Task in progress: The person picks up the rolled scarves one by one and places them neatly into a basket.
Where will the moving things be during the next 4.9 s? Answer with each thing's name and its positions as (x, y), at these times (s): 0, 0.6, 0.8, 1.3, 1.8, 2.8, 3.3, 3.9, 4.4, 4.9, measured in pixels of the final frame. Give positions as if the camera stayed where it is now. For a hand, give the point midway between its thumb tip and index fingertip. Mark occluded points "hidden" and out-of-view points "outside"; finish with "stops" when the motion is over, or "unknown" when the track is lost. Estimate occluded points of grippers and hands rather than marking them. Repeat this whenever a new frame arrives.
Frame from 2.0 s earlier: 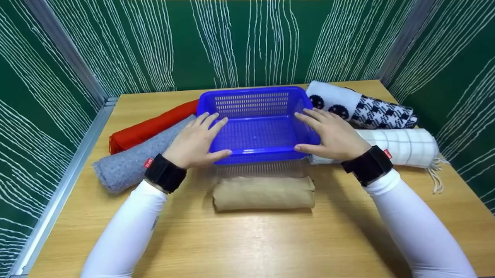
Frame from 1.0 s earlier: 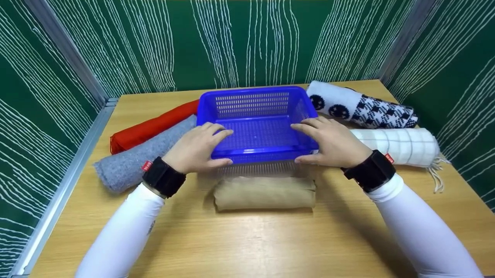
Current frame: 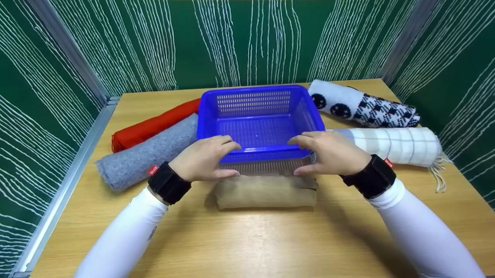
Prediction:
rolled beige scarf: (266, 192) (266, 192) (266, 192) (266, 192) (266, 192) (266, 192) (267, 190) (266, 185) (266, 180) (267, 175)
left hand: (249, 161) (249, 176) (248, 182) (252, 186) (254, 188) (254, 191) (253, 190) (253, 185) (253, 180) (252, 175)
right hand: (301, 158) (300, 175) (300, 177) (295, 181) (293, 186) (298, 192) (301, 193) (302, 187) (302, 182) (304, 178)

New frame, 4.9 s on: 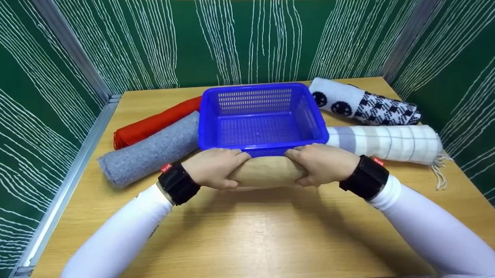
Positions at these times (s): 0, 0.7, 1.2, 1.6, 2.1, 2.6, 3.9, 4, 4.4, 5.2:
rolled beige scarf: (268, 171) (270, 162) (270, 155) (271, 149) (271, 142) (272, 134) (271, 120) (270, 120) (268, 124) (266, 131)
left hand: (253, 172) (253, 163) (255, 156) (255, 152) (255, 144) (255, 137) (257, 122) (256, 122) (254, 127) (251, 135)
right hand: (305, 174) (310, 165) (311, 158) (311, 151) (308, 143) (309, 135) (306, 121) (306, 121) (306, 125) (300, 132)

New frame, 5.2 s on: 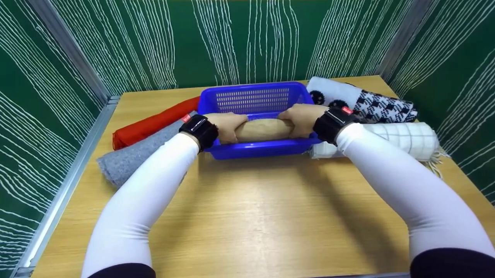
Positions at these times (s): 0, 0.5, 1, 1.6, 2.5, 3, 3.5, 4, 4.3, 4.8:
left hand: (249, 134) (246, 134) (247, 135) (246, 136) (239, 135) (236, 136) (240, 123) (239, 111) (237, 107) (233, 106)
right hand: (298, 131) (300, 132) (299, 131) (294, 133) (298, 133) (302, 133) (291, 124) (287, 114) (285, 110) (279, 104)

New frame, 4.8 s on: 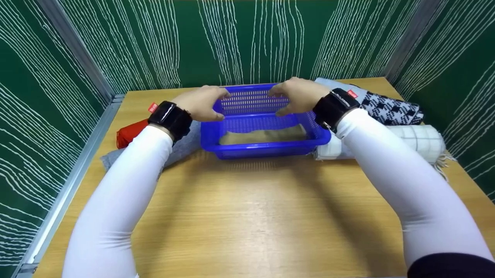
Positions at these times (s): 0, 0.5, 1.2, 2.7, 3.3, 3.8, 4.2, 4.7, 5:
rolled gray scarf: (179, 148) (179, 148) (179, 148) (179, 148) (179, 148) (155, 153) (160, 153) (159, 154) (157, 158)
left hand: (238, 106) (231, 108) (213, 118) (174, 135) (162, 149) (162, 153) (160, 155) (151, 161) (146, 162)
right hand: (283, 105) (273, 104) (263, 111) (237, 118) (227, 124) (219, 126) (215, 129) unknown

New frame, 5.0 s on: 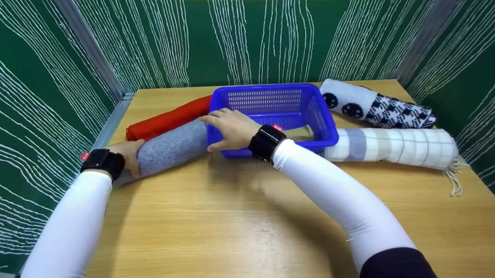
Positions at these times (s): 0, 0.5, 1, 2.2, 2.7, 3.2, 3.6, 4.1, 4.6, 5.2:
rolled gray scarf: (165, 152) (165, 159) (163, 163) (161, 169) (160, 169) (159, 169) (158, 169) (154, 168) (151, 162) (147, 152)
left hand: (154, 159) (149, 165) (149, 166) (148, 170) (148, 169) (142, 168) (142, 166) (139, 165) (135, 157) (136, 146)
right hand: (214, 133) (202, 139) (191, 149) (186, 166) (191, 167) (194, 166) (195, 167) (193, 165) (190, 160) (186, 150)

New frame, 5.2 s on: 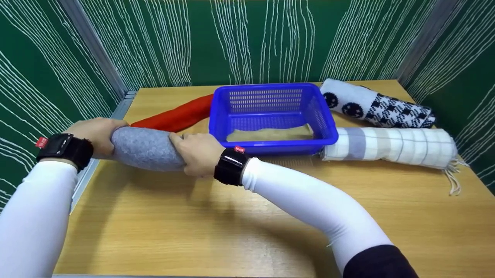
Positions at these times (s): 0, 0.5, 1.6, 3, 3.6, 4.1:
rolled gray scarf: (148, 149) (148, 141) (165, 120) (196, 103) (204, 98) (211, 97)
left hand: (138, 143) (138, 136) (149, 116) (174, 103) (181, 98) (186, 98)
right hand: (187, 148) (186, 143) (208, 118) (242, 98) (252, 94) (259, 92)

